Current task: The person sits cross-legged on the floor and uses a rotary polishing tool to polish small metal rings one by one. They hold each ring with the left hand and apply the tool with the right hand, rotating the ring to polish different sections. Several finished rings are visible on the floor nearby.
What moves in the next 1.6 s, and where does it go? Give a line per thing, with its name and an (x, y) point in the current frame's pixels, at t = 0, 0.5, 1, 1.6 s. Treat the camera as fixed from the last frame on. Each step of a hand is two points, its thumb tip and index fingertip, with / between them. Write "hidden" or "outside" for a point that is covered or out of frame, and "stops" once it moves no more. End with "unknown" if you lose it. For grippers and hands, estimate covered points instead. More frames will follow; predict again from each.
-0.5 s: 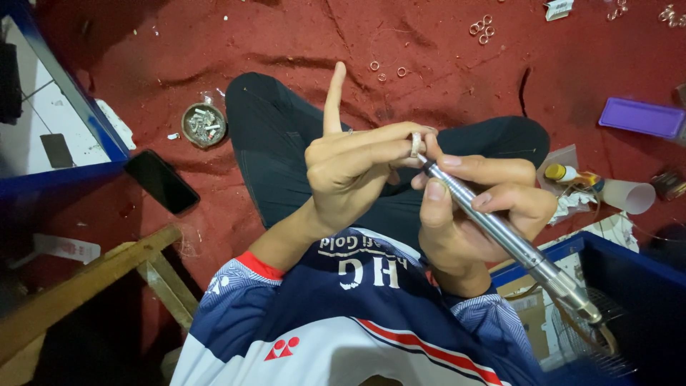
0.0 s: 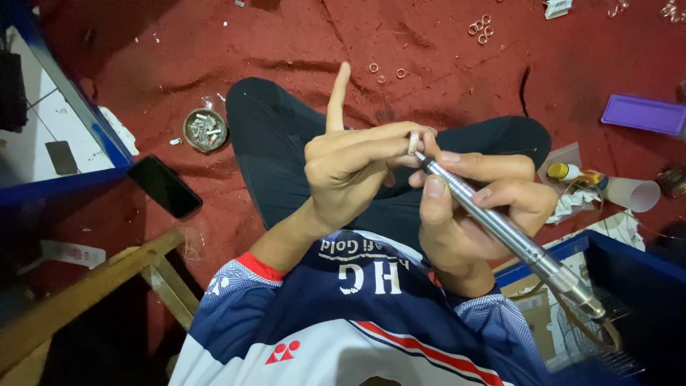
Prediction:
right hand: (437, 173)/(487, 192) (440, 180)/(491, 200) (447, 184)/(499, 200) (441, 190)/(492, 204)

